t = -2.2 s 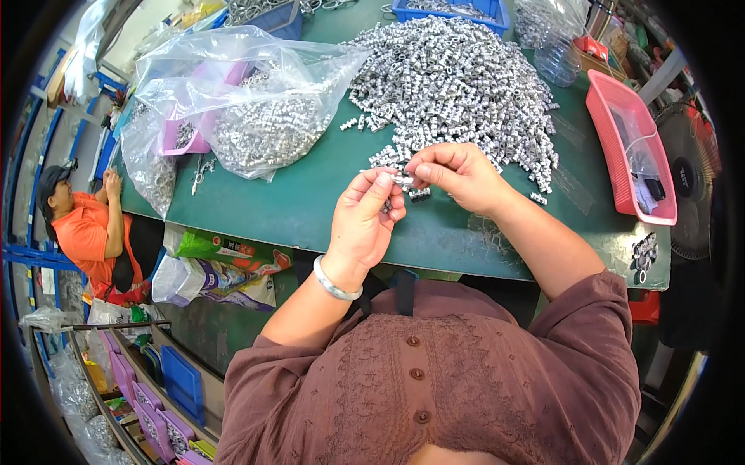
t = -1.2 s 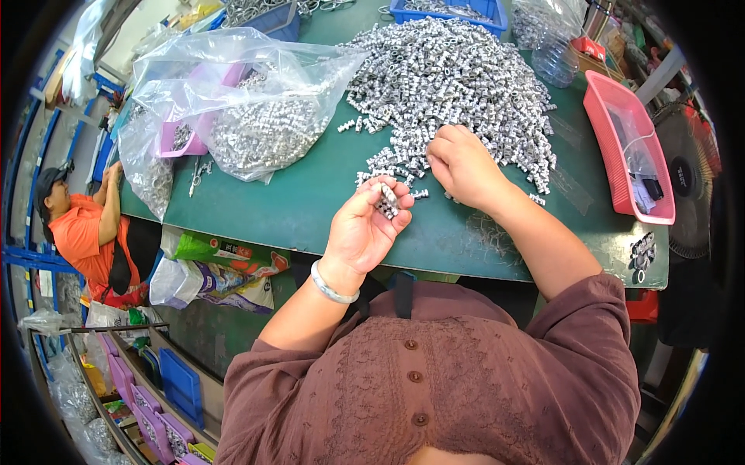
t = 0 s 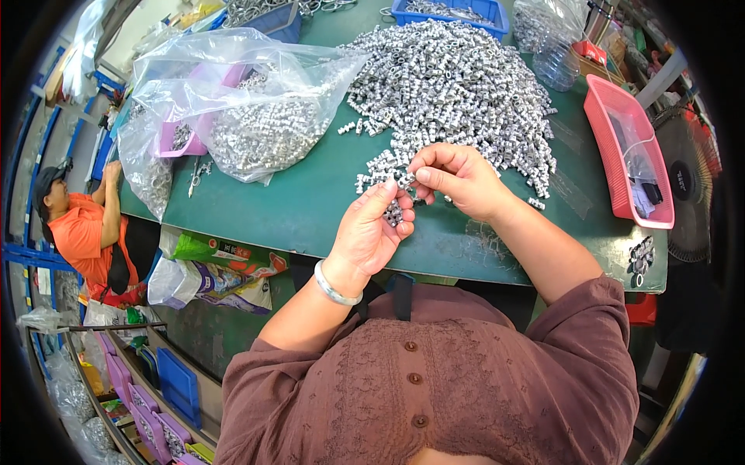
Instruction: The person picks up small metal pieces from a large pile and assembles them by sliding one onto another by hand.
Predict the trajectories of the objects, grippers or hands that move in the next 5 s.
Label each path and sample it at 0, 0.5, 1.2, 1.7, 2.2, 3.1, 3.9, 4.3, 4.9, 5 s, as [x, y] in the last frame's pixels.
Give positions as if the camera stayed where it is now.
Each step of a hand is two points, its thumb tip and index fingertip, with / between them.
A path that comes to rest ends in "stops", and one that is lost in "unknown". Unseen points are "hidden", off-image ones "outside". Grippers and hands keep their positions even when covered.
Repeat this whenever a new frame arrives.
handful of small metal pieces: [393, 213] [392, 211] [377, 218] [383, 218] [383, 217] [384, 212] [392, 215] [375, 210] [380, 220] [382, 220]
small ribbed metal piece: hidden hidden [409, 193] [401, 191] [393, 192] hidden hidden hidden hidden hidden
small ribbed metal piece: hidden hidden hidden hidden hidden [404, 177] [395, 185] [373, 195] hidden hidden
left hand: [386, 180]/[398, 189] [386, 180]/[400, 188] [373, 187]/[386, 191] [378, 183]/[396, 190] [376, 184]/[394, 191] [372, 180]/[390, 187] [389, 189]/[396, 178] [361, 182]/[381, 184] [380, 186]/[386, 188] [382, 187]/[387, 187]
right hand: [420, 172]/[411, 172] [418, 180]/[408, 181] [422, 197]/[422, 189] [416, 202]/[415, 184] [424, 182]/[418, 167] [419, 180]/[411, 173] [428, 170]/[419, 162] [423, 182]/[421, 173] stops

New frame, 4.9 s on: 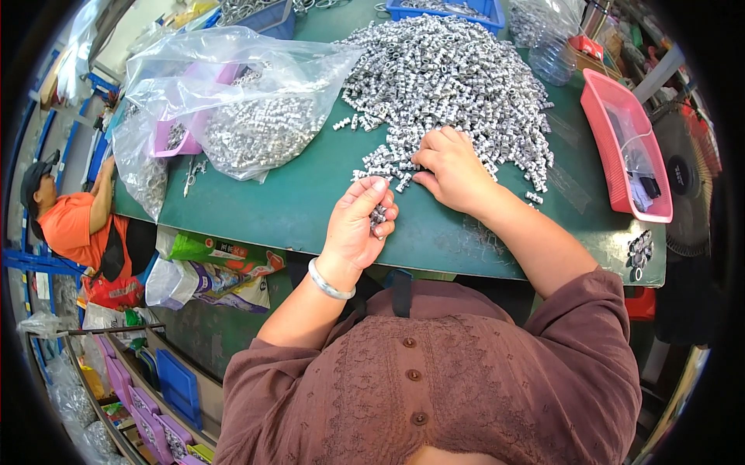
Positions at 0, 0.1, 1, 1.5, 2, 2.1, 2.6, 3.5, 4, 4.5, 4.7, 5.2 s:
handful of small metal pieces: [377, 216] [379, 216] [379, 211] [371, 210] [381, 209] [382, 213] [369, 209] [384, 208] [377, 210] [369, 210] [364, 209] [360, 211]
small ribbed metal piece: hidden hidden [387, 184] [372, 190] hidden hidden hidden hidden hidden hidden hidden hidden
small ribbed metal piece: hidden hidden hidden hidden [396, 180] [394, 183] [373, 180] hidden hidden hidden hidden hidden
small ribbed metal piece: hidden hidden hidden hidden hidden hidden hidden [400, 177] [381, 180] [371, 184] [365, 186] hidden
left hand: [377, 182]/[383, 184] [379, 182]/[384, 183] [373, 176]/[386, 176] [366, 178]/[380, 177] [387, 183]/[390, 175] [380, 178]/[386, 174] [362, 177]/[375, 178] [385, 176]/[388, 180] [369, 177]/[380, 178] [363, 180]/[375, 181] [358, 182]/[370, 183] [345, 188]/[360, 183]
right hand: [420, 175]/[420, 166] [421, 174]/[421, 166] [415, 193]/[414, 180] [416, 185]/[416, 177] [410, 185]/[413, 179] [408, 188]/[411, 181] [414, 186]/[408, 175] [412, 186]/[405, 164] [409, 180]/[403, 170] [403, 194]/[396, 174] [401, 194]/[396, 180] [402, 193]/[403, 177]

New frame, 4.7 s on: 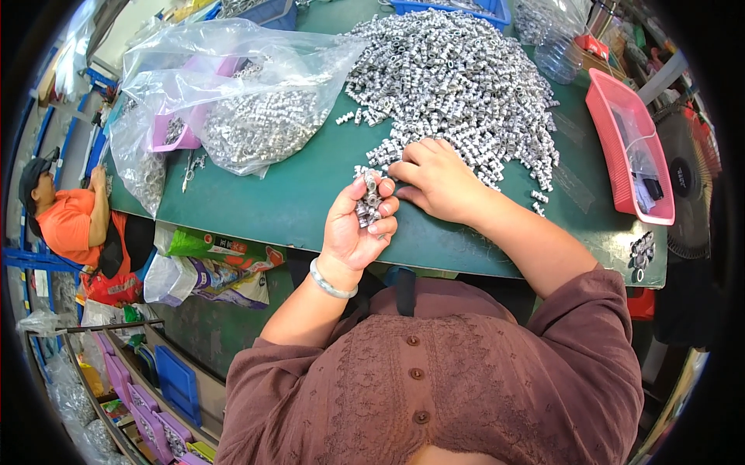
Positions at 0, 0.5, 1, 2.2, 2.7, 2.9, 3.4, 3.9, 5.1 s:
handful of small metal pieces: [368, 206] [363, 208] [374, 217] [373, 210] [377, 206] [383, 211] [383, 209] [378, 208] [384, 208]
small ribbed metal piece: hidden hidden [392, 172] [373, 181] hidden hidden hidden hidden hidden
small ribbed metal piece: hidden hidden hidden hidden [409, 165] [405, 170] [396, 179] [383, 178] hidden
left hand: [362, 178]/[374, 179] [349, 184]/[364, 178] [375, 188]/[380, 179] [362, 175]/[376, 177] [368, 180]/[383, 172] [377, 181]/[388, 178] [378, 179]/[387, 170] [369, 177]/[380, 167] [374, 177]/[387, 169]
right hand: [405, 191]/[400, 176] [406, 189]/[407, 173] [413, 179]/[412, 170] [426, 178]/[431, 166] [422, 170]/[424, 161] [421, 175]/[421, 166] [415, 186]/[415, 172] [412, 183]/[419, 169] [411, 190]/[413, 180]

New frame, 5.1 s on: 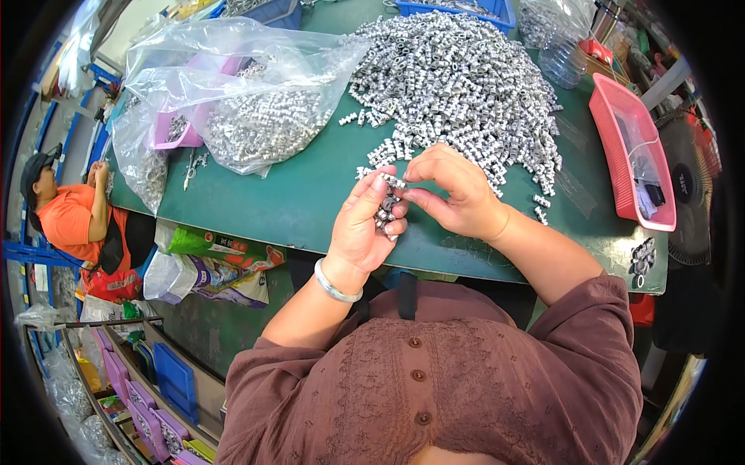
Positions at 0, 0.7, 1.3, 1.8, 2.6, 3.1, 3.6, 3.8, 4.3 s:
handful of small metal pieces: [385, 210] [361, 208] [367, 221] [382, 224] [400, 211] [393, 208] [331, 111] [249, 10] hidden
small ribbed metal piece: hidden hidden hidden [424, 180] [407, 187] [396, 185] hidden hidden hidden
left hand: [375, 178]/[388, 171] [345, 183]/[361, 175] [371, 202]/[368, 190] [391, 205]/[387, 191] [390, 181]/[403, 181] [381, 176]/[397, 181] [316, 69]/[327, 72] outside [352, 118]/[351, 86]
right hand: [412, 192]/[414, 182] [416, 173]/[406, 154] [428, 185]/[420, 178] [438, 181]/[428, 166] [447, 178]/[438, 159] [447, 175]/[444, 162] [450, 177]/[448, 165] [452, 163]/[448, 155] [457, 158]/[451, 150]

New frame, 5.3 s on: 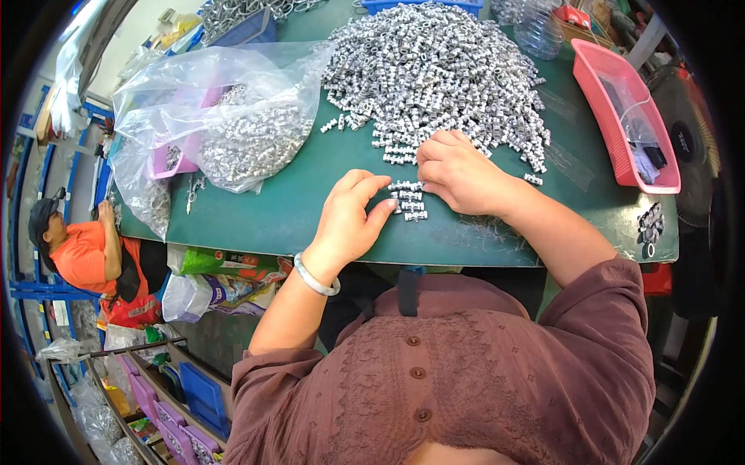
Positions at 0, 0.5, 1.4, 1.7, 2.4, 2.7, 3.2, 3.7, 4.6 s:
small ribbed metal piece: [409, 186] [401, 180] [363, 186] hidden hidden hidden hidden hidden hidden
small ribbed metal piece: hidden hidden [406, 186] [402, 184] [399, 186] [377, 183] hidden hidden hidden
small ribbed metal piece: hidden hidden hidden hidden hidden [404, 174] [398, 173] [381, 183] hidden
small ribbed metal piece: [412, 206] [412, 206] [412, 206] [412, 206] [412, 206] [412, 206] [412, 206] [409, 206] [402, 193]
left hand: [391, 204]/[389, 177] [394, 187]/[398, 175] [348, 173]/[363, 167] [386, 188]/[393, 189] [390, 195]/[389, 183] [365, 187]/[375, 182] [360, 182]/[379, 175] [365, 175]/[382, 174] [381, 193]/[382, 182]
right hand: [430, 187]/[427, 179] [424, 183]/[418, 179] [425, 193]/[424, 186] [419, 191]/[420, 181] [414, 192]/[416, 183] [420, 183]/[416, 174] [419, 177]/[418, 170] [420, 204]/[420, 191] [417, 194]/[416, 189]

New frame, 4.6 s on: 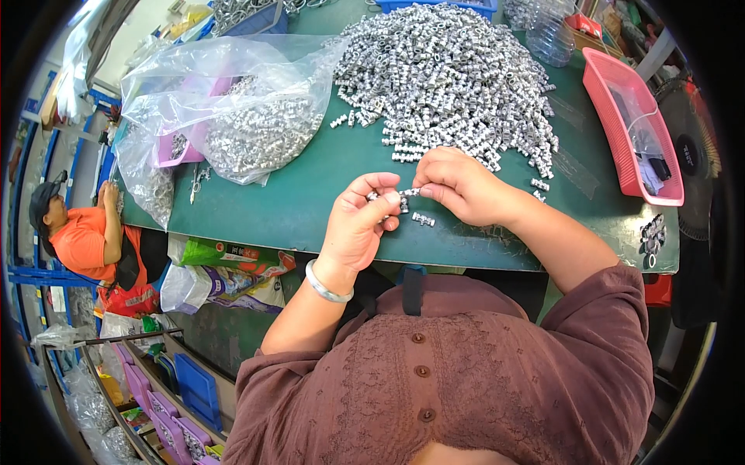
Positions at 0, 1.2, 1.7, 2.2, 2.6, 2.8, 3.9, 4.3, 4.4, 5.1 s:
handful of small metal pieces: [375, 199] [387, 206] [383, 206] [371, 204] [399, 222] [387, 203] [379, 198] [382, 202] [385, 206] [379, 205]
small ribbed metal piece: [410, 192] [382, 194] hidden hidden hidden hidden hidden hidden hidden hidden
small ribbed metal piece: [424, 220] [414, 193] [386, 186] hidden hidden hidden hidden hidden hidden hidden
small ribbed metal piece: hidden hidden hidden [418, 191] [417, 179] [412, 181] [401, 181] [411, 189] [410, 192] hidden
left hand: [388, 191]/[390, 180] [379, 188]/[389, 174] [372, 181]/[384, 177] [359, 179]/[373, 171] [410, 195]/[415, 190] [405, 189]/[407, 187] [389, 184]/[390, 178] [407, 193]/[403, 186] [410, 193]/[404, 189] [376, 185]/[376, 182]
right hand: [425, 194]/[424, 189] [426, 195]/[427, 193] [416, 210]/[410, 194] [425, 204]/[410, 179] [428, 191]/[411, 160] [429, 191]/[413, 164] [428, 189]/[416, 161] [428, 190]/[413, 161] [426, 192]/[411, 163] [427, 173]/[415, 141]

